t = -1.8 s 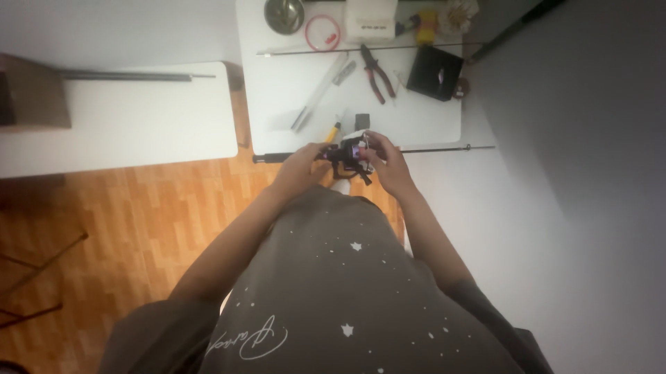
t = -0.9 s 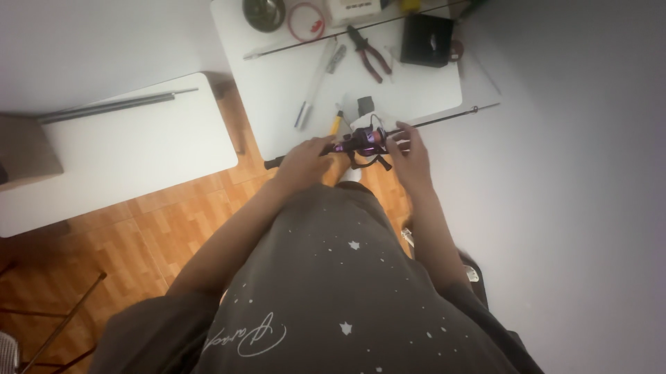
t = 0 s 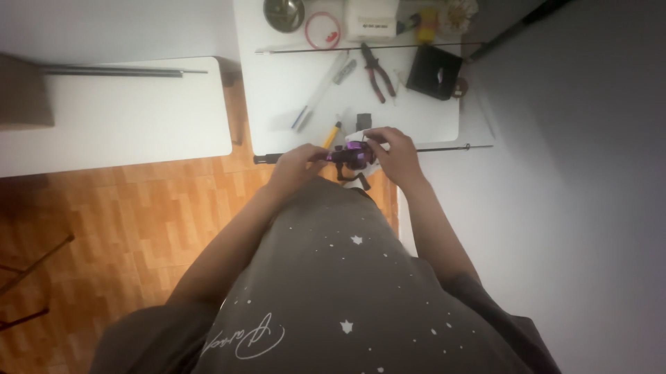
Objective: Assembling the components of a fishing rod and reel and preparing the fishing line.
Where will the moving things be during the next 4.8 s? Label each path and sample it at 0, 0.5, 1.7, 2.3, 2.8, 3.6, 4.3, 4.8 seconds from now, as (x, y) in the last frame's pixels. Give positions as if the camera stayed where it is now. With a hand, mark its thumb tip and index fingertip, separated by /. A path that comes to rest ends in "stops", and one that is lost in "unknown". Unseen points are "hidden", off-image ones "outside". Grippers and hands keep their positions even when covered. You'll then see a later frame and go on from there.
black fishing rod with purple reel: (352, 156) (356, 157) (359, 151) (364, 153) (365, 154) (365, 159) (356, 174) (356, 174)
small bunch of cotton swabs: (399, 81) (399, 81) (399, 81) (444, 67) (441, 65) (416, 78) (393, 92) (354, 122)
left hand: (324, 163)/(327, 153) (332, 160)/(333, 151) (334, 155)/(332, 146) (338, 154)/(337, 145) (339, 156)/(338, 148) (339, 160)/(339, 152) (324, 135)/(324, 127) (355, 121)/(357, 108)
right hand: (371, 143)/(366, 132) (427, 106)/(428, 101) (402, 104)/(414, 88) (414, 93)/(411, 83) (418, 89)/(420, 81) (421, 82)/(421, 76) (381, 91)/(384, 69) (358, 106)/(359, 85)

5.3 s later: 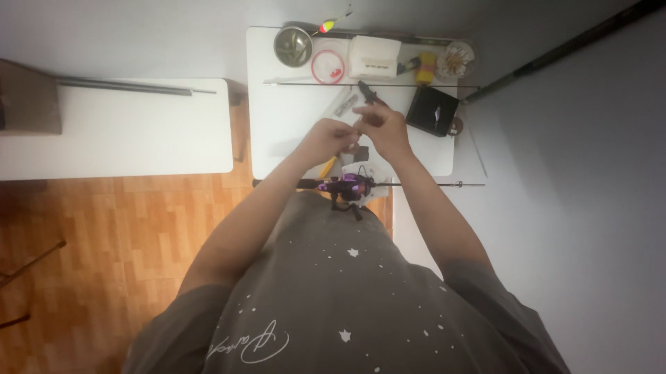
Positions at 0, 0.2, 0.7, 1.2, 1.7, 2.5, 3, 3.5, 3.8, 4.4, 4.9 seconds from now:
black fishing rod with purple reel: (351, 186) (351, 186) (351, 186) (351, 186) (351, 186) (351, 186) (351, 186) (371, 156) (366, 156) stops
yellow-handled screwdriver: (330, 164) (330, 164) (330, 164) (330, 164) (330, 164) (336, 138) (366, 84) (353, 121) (334, 121) (320, 116) (319, 124)
small bunch of cotton swabs: (354, 128) (342, 133) (231, 96) hidden hidden outside stops
left hand: (355, 137)/(358, 139) (338, 132)/(342, 131) (239, 110)/(238, 117) (241, 116)/(235, 123) (281, 102)/(267, 90) (341, 130)/(334, 131) (357, 78)/(355, 84) (345, 138)/(353, 128) (330, 138)/(327, 128) (303, 120)/(302, 112) (307, 132)/(307, 118)
right hand: (359, 124)/(356, 113) (362, 123)/(364, 105) (425, 162)/(425, 153) (453, 188)/(449, 183) (449, 181)/(445, 176) (451, 166)/(446, 162) (440, 162)/(436, 155) (385, 132)/(385, 115) (356, 140)/(356, 138) (353, 147)/(357, 140) (355, 149)/(355, 145)

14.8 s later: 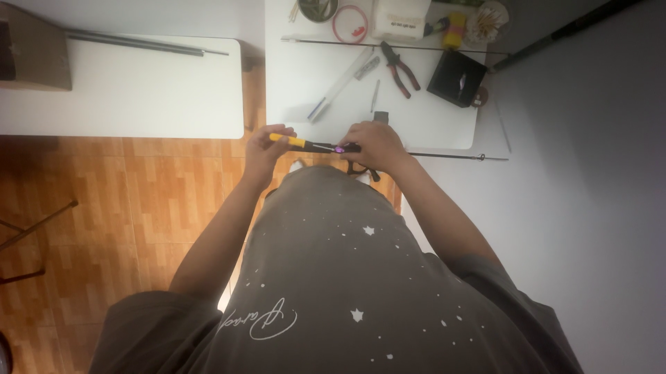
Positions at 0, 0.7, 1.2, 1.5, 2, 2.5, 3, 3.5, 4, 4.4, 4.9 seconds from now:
left hand: (286, 139)/(286, 129) (285, 133)/(292, 132) (285, 131)/(285, 136) (287, 131)/(285, 140) (287, 135)/(287, 128) (288, 133)/(285, 146) (288, 136)/(288, 129) (288, 133)/(287, 146) stops

